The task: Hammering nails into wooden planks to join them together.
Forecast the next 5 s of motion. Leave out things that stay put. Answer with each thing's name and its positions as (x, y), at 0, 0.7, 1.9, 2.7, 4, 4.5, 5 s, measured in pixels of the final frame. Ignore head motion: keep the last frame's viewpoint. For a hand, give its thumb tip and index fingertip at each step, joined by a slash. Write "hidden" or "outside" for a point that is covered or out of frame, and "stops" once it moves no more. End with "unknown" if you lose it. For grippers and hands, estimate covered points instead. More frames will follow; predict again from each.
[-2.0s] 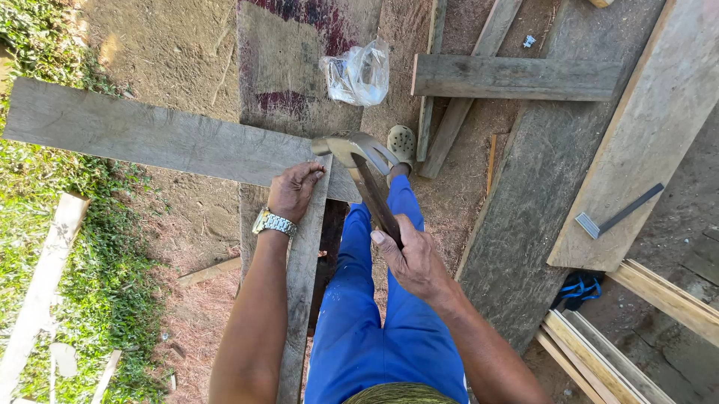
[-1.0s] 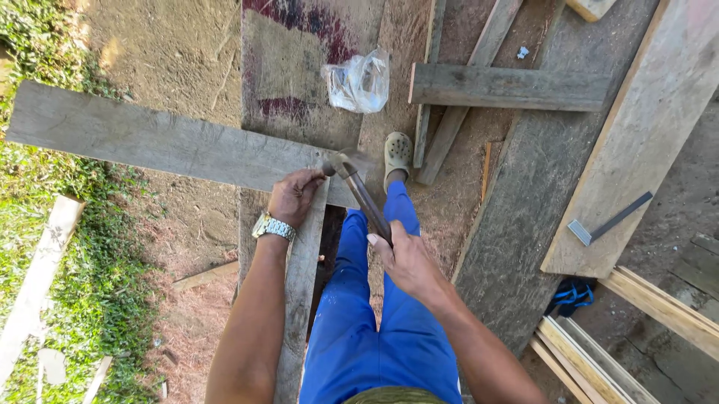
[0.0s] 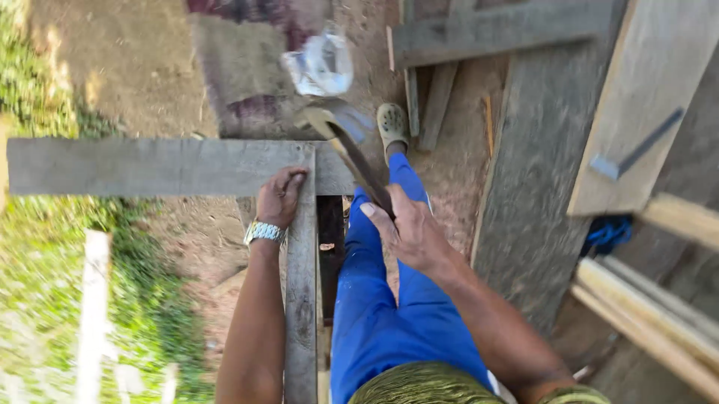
claw hammer: (353, 159) (364, 198) (367, 192) (368, 188) (366, 187) (371, 191) (488, 241)
left hand: (299, 176)/(304, 172) (315, 216)/(283, 205) (326, 217)/(290, 205) (330, 219)/(303, 209) (338, 217)/(312, 204) stops
right hand: (371, 205)/(381, 199) (376, 226)/(391, 226) (384, 221)/(399, 219) (383, 218)/(401, 220) (390, 214)/(403, 220) (391, 222)/(399, 231) (443, 269)/(403, 250)

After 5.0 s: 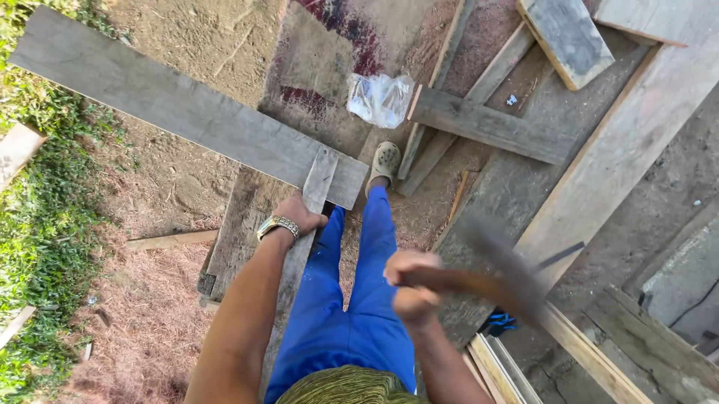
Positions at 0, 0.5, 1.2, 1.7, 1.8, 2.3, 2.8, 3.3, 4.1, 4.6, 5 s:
claw hammer: (477, 285) (560, 309) (374, 219) (316, 233) (332, 223) (341, 216) (355, 209) (356, 207) (494, 267) (468, 204) (364, 199)
left hand: (327, 222)/(296, 196) (323, 221)/(295, 199) (322, 222)/(294, 200) (323, 221)/(313, 207) (322, 222)/(313, 212) (328, 221)/(305, 198) (327, 217)/(300, 197) (327, 218)/(303, 200) (326, 216)/(296, 195) (322, 214)/(293, 188) (323, 218)/(304, 190)
right hand: (435, 296)/(399, 269) (504, 321)/(446, 271) (381, 260)/(382, 240) (342, 261)/(362, 248) (350, 250)/(374, 248) (360, 243)/(379, 245) (364, 238)/(376, 234) (367, 248)/(364, 254) (433, 294)/(409, 258) (448, 258)/(410, 241) (372, 232)/(371, 243)

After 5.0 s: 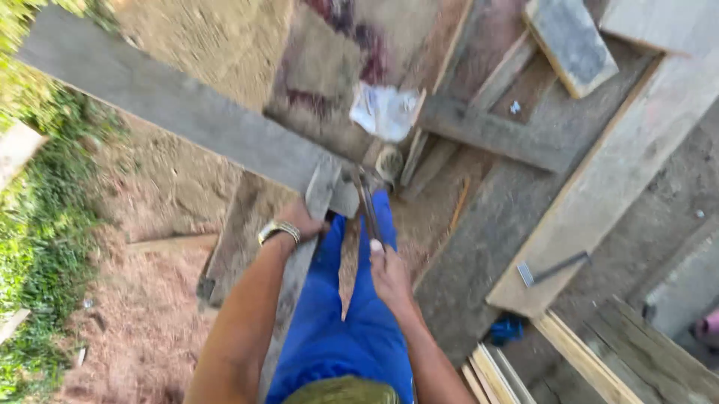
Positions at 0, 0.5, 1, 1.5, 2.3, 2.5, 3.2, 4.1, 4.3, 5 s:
claw hammer: (368, 208) (425, 233) (416, 154) (396, 50) outside (438, 45) (385, 123) (376, 129) (379, 128) (372, 132)
clear plastic bag of nails: (385, 111) (385, 111) (385, 111) (366, 75) hidden hidden hidden hidden hidden outside
wide grey plank: (193, 113) (193, 113) (193, 113) (193, 113) (194, 63) (196, 79) (285, 118) (209, 63) (229, 65) (234, 84)
narrow grey plank: (291, 283) (291, 283) (291, 283) (291, 283) (299, 224) (296, 237) (280, 253) (285, 239) (291, 237) (298, 244)
left hand: (327, 225)/(309, 197) (325, 219)/(298, 196) (321, 217)/(297, 194) (324, 210)/(295, 188) (330, 167)/(302, 155) (327, 177)/(299, 155) (329, 166)/(300, 142) (310, 178)/(287, 158) (288, 206)/(284, 194) (271, 246)/(297, 281)
right hand: (377, 241)/(374, 251) (391, 257)/(379, 253) (383, 192)/(391, 191) (373, 97)/(378, 93) (417, 22)/outside (404, 85)/(420, 66) (365, 143)/(374, 129) (355, 162)/(367, 153) (359, 159)/(372, 153) (355, 167)/(365, 160)

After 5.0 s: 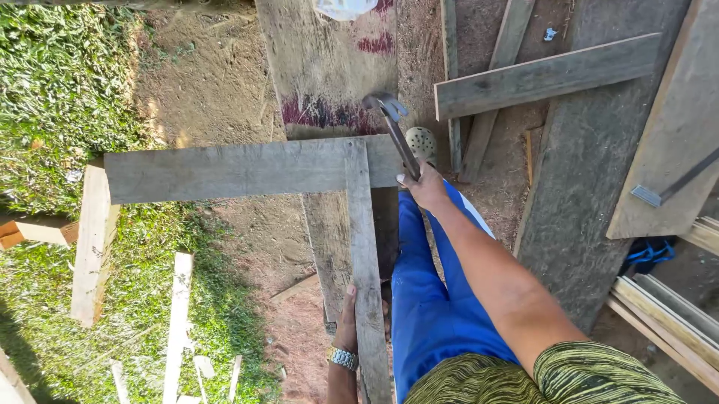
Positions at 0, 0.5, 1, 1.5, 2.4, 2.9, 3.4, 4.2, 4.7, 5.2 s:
claw hammer: (399, 139) (404, 141) (400, 143) (444, 196) (422, 219) (419, 217) (421, 195) (431, 189) (426, 179) (404, 178)
wide grey plank: (256, 169) (257, 171) (235, 165) stops
left hand: (347, 285)/(384, 308) (346, 273)/(356, 261) (329, 207)/(310, 166) (324, 170)/(323, 132) (324, 175)/(323, 136) (321, 169)/(320, 133) (335, 191)/(314, 156) (380, 215)/(342, 188) (383, 213)/(348, 193) (382, 215)/(350, 198)
right hand: (398, 178)/(405, 167) (402, 180)/(407, 167) (400, 184)/(407, 171) (416, 226)/(427, 237) (409, 259)/(425, 266) (407, 254)/(422, 263) (426, 230)/(442, 227) (436, 223)/(455, 221) (438, 220)/(448, 216) (422, 211)/(440, 207)

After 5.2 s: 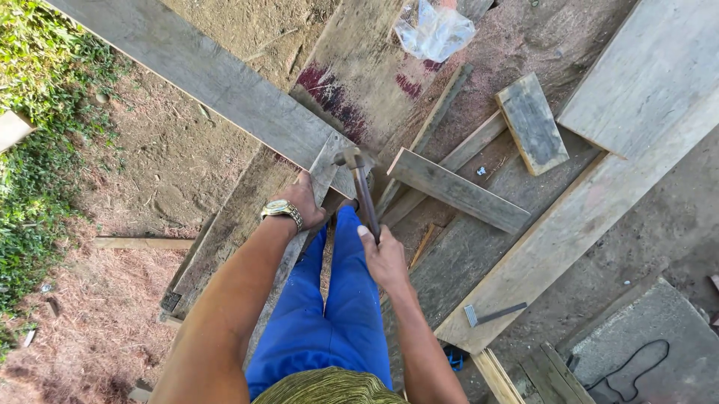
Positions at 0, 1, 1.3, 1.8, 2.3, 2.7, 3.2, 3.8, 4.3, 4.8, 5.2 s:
claw hammer: (363, 194) (373, 251) (355, 236) (367, 236) (393, 252) (356, 227) (358, 219) (384, 207) (461, 209) (385, 182) (356, 203)
left hand: (321, 212)/(302, 180) (322, 209)/(298, 164) (324, 208)/(301, 161) (324, 210)/(302, 164) (326, 212)/(302, 165) (324, 212)/(302, 173) (323, 212)/(301, 170) (324, 214)/(302, 172) (322, 214)/(299, 172) (321, 217)/(302, 180) (321, 224)/(306, 171)
right hand: (362, 228)/(372, 234) (370, 265)/(347, 277) (346, 253)/(324, 266) (357, 245)/(335, 258) (372, 254)/(353, 264) (343, 245)/(334, 262) (342, 248)/(348, 256) (383, 241)/(369, 240) (432, 245)/(404, 240) (383, 222)/(374, 237) (364, 236)/(367, 240)

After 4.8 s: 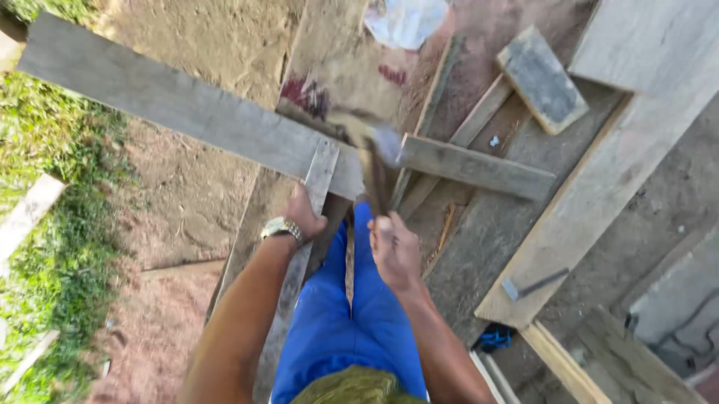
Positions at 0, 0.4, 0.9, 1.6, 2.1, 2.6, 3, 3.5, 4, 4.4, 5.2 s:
claw hammer: (373, 174) (352, 199) (352, 193) (375, 180) (360, 180) (360, 186) (346, 195) (380, 207) (399, 207) (399, 185) (356, 179)
left hand: (321, 219)/(296, 185) (323, 225)/(296, 177) (319, 219)/(296, 187) (314, 219)/(289, 187) (309, 218)/(283, 182) (311, 213)/(287, 184) (312, 219)/(286, 185) (312, 213)/(287, 180) stops
right hand: (377, 215)/(374, 230) (365, 230)/(371, 233) (363, 226)/(368, 231) (380, 217)/(368, 230) (370, 217)/(366, 235) (370, 220)/(364, 235) (355, 223)/(358, 232) (377, 230)/(378, 242) (390, 237)/(369, 229) (393, 217)/(373, 222) (365, 210)/(364, 226)

